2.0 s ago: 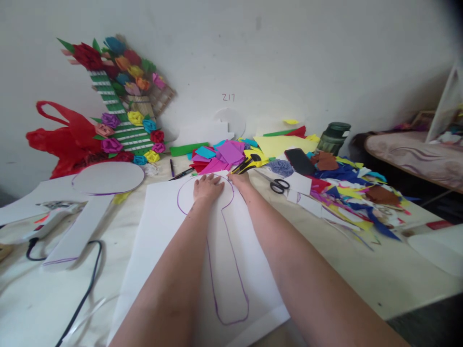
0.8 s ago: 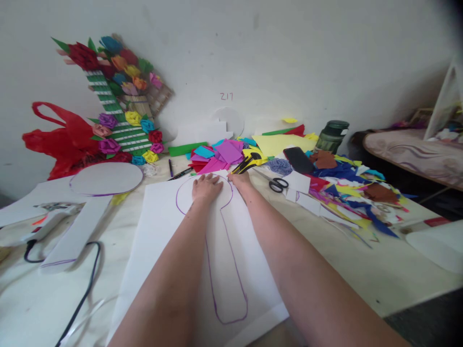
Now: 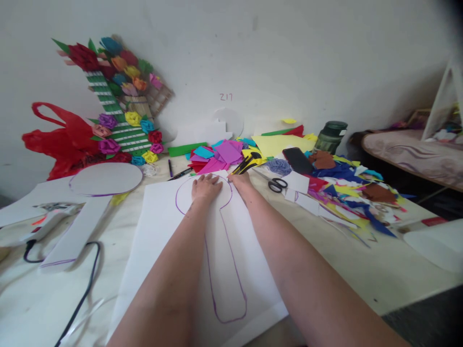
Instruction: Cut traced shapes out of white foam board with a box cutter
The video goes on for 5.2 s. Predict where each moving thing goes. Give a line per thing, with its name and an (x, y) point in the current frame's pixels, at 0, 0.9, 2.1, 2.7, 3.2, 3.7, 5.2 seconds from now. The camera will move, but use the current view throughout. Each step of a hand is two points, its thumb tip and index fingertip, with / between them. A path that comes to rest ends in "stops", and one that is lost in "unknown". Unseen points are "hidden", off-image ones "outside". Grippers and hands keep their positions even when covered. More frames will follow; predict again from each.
white foam board with traced outline: (204, 255) (204, 255) (204, 255) (204, 255) (206, 255) (215, 250) (214, 251)
yellow and black box cutter: (241, 166) (242, 167) (243, 168) (243, 167) (238, 162) (233, 158) (240, 167)

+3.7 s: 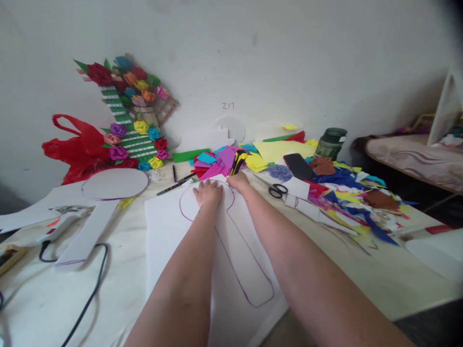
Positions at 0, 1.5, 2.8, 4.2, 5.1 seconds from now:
yellow and black box cutter: (235, 164) (241, 172) stops

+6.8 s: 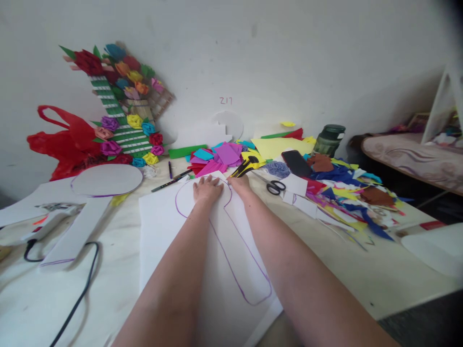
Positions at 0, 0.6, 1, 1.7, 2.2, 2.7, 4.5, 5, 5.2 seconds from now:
white foam board with traced outline: hidden (211, 253) (211, 253) (211, 253) (211, 253) (211, 252) (211, 250) (217, 249) (224, 245)
yellow and black box cutter: (240, 169) (240, 168) (240, 168) (240, 168) (240, 168) (240, 167) hidden (225, 156) (227, 158)

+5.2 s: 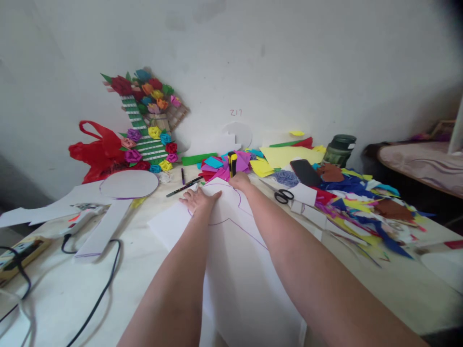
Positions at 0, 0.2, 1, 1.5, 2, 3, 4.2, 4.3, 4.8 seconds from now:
yellow and black box cutter: (236, 166) (238, 168) (245, 174) stops
left hand: (221, 192)/(198, 189) (221, 191)/(214, 182) (231, 193)/(226, 187) unknown

